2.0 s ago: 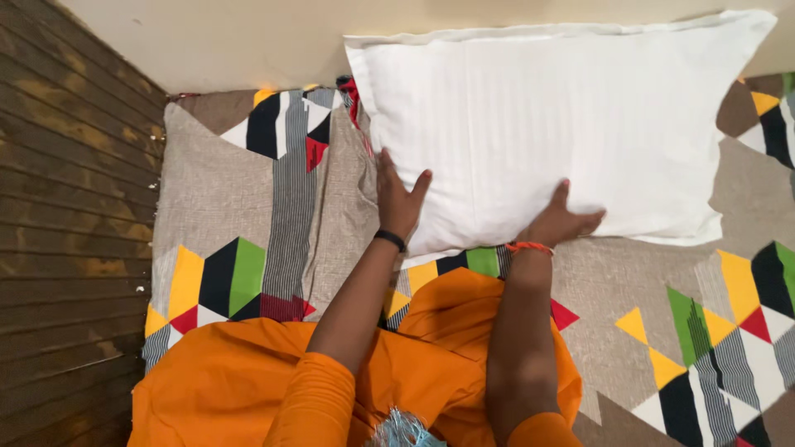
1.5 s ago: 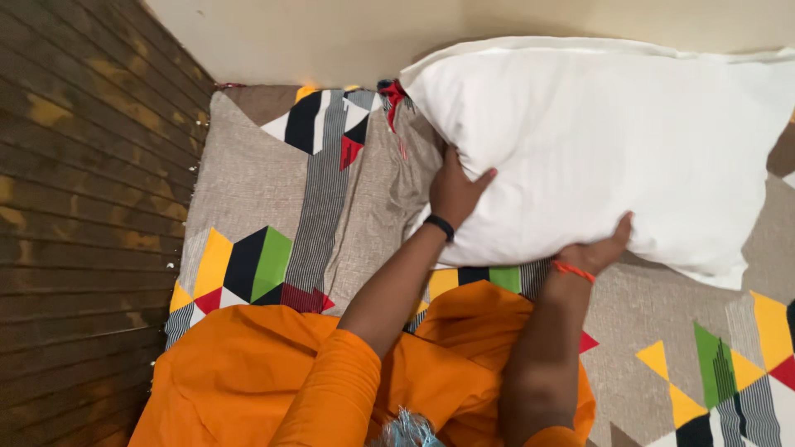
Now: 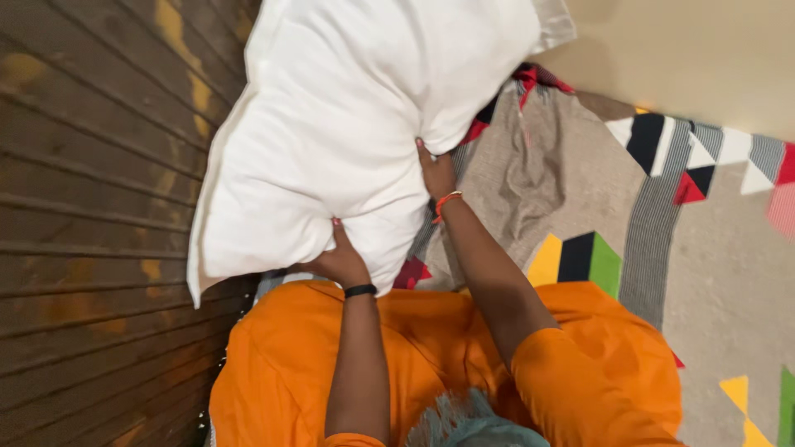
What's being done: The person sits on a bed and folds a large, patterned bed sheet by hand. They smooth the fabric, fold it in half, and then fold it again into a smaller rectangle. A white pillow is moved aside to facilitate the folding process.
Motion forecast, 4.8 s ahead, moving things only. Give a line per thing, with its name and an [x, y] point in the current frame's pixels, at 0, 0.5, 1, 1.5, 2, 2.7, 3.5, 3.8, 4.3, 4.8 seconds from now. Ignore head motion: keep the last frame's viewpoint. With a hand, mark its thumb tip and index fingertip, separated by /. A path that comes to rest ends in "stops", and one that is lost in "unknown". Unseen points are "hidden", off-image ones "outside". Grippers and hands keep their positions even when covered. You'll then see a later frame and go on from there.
white pillow: [354, 118] [295, 123] stops
patterned bed sheet: [578, 217] [592, 227] [607, 222] [570, 211] [565, 217] [593, 211] [575, 203] [576, 199] [596, 205] [601, 219]
left hand: [336, 221]/[295, 231] [428, 227]/[355, 220] [479, 209]/[457, 178] [507, 161]/[499, 123] [508, 159]/[499, 121] [547, 140]/[542, 105] [551, 103]/[540, 87] [540, 107]/[534, 79] [536, 110]/[535, 83] [549, 124]/[552, 93]
right hand: [418, 143]/[427, 140] [513, 211]/[538, 184] [542, 182]/[569, 163] [565, 119]/[585, 106] [583, 118]/[585, 119] [663, 140]/[668, 148] [557, 101]/[565, 101] [556, 96]/[570, 91] [657, 124]/[664, 114] [750, 164]/[749, 160]

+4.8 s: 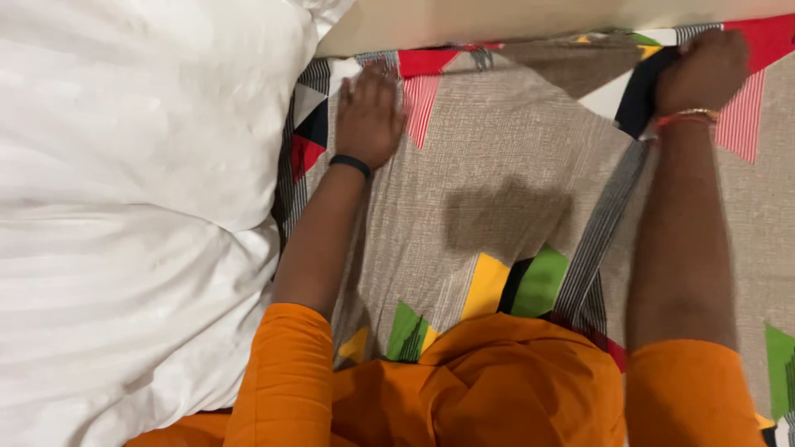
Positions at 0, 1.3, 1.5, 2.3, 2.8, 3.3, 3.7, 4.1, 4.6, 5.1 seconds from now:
patterned bed sheet: [509, 211] [515, 206] [514, 207] [515, 211] [523, 217] [535, 212] [540, 213] [543, 205] [534, 205] [530, 206]
left hand: [408, 112]/[397, 70] [391, 82]/[376, 65] [404, 83]/[386, 59] [531, 91]/[530, 69] [572, 113]/[573, 59] [576, 112]/[572, 58] [578, 84]/[550, 56] [541, 66]/[536, 48] [508, 68]/[496, 49] [425, 186]/[404, 142]
right hand: [692, 62]/[690, 58] [529, 58]/[537, 49] [529, 55]/[537, 49] [647, 72]/[663, 42] [669, 49]/[677, 37] [761, 33]/[762, 20] [589, 54]/[596, 56] [587, 55]/[599, 50] [586, 67]/[588, 53] [438, 198]/[443, 147]

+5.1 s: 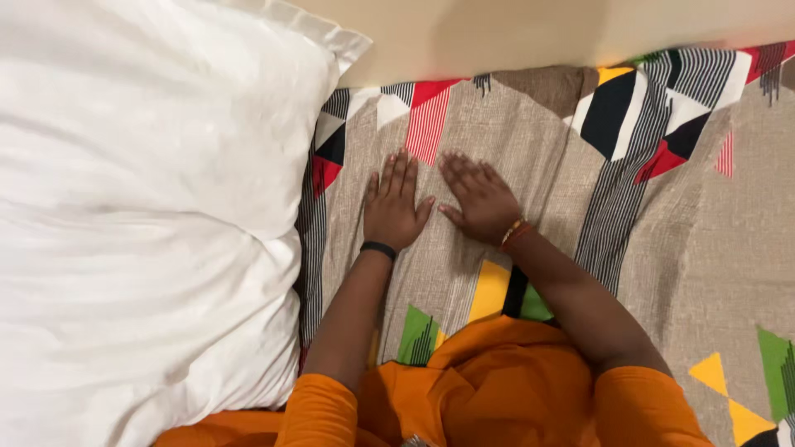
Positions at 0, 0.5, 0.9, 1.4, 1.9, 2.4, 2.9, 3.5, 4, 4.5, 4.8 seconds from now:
patterned bed sheet: [528, 217] [538, 224] [517, 234] [512, 230] [523, 234] [518, 224] [530, 216] [490, 229] [456, 268] [494, 255] [489, 267]
left hand: [431, 199]/[412, 160] [431, 206]/[416, 162] [394, 258]/[372, 220] [397, 254]/[379, 217] [410, 296]/[387, 256] [412, 305]/[389, 264] [410, 314]/[391, 272] [450, 309]/[403, 266] [395, 296]/[372, 270] [371, 318]/[343, 292] [368, 319]/[340, 293]
right hand: [443, 210]/[447, 165] [423, 214]/[427, 176] [412, 192]/[421, 145] [390, 203]/[395, 156] [470, 234]/[488, 192] [463, 256]/[445, 219] [468, 265]/[443, 234] [373, 244]/[352, 208] [387, 245]/[364, 206] [384, 247]/[366, 212] [378, 242]/[354, 206]

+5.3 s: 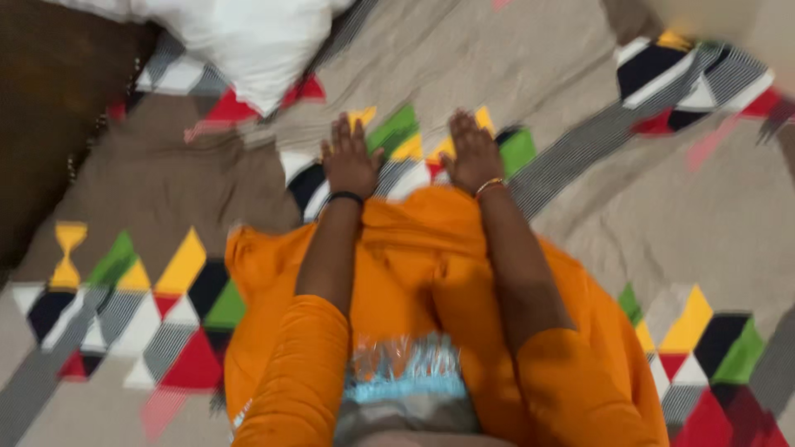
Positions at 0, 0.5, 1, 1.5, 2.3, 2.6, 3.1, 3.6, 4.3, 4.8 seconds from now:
patterned bed sheet: [466, 155] [450, 177] [448, 175] [449, 190] [471, 184] [470, 185] [483, 185] [487, 175] [495, 159] [495, 155]
left hand: [380, 153]/[359, 124] [388, 206]/[379, 194] [390, 198]/[386, 199] [416, 245]/[410, 231] [406, 187]/[382, 160] [408, 184]/[382, 158] [418, 170]/[394, 143] [526, 185]/[523, 147] [515, 155]/[499, 122] [565, 161]/[571, 125]
right hand: [442, 155]/[455, 118] [437, 190]/[446, 154] [458, 180]/[454, 180] [463, 215]/[465, 197] [416, 185]/[416, 148] [450, 135]/[468, 95] [440, 180]/[446, 133] [598, 87]/[650, 62] [586, 31]/[598, 25] [542, 14]/outside

